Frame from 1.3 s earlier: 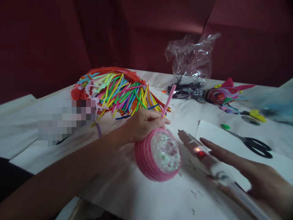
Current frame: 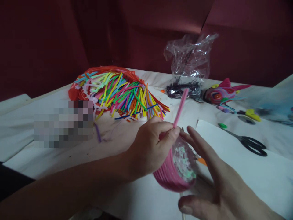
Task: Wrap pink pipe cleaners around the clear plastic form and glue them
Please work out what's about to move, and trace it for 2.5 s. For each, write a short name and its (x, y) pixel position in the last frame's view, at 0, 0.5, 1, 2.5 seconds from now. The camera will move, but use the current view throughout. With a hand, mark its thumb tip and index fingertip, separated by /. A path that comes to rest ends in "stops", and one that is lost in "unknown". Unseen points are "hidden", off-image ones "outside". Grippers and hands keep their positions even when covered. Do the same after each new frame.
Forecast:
clear plastic form wrapped in pink pipe cleaners: (175, 164) (175, 169) (174, 177) (179, 188)
left hand: (178, 128)/(170, 145) (182, 139)/(178, 143) (182, 155)/(175, 151) (186, 166)/(179, 152)
right hand: (185, 190)/(191, 131) (179, 180)/(190, 134) (175, 183)/(182, 139) (187, 201)/(186, 148)

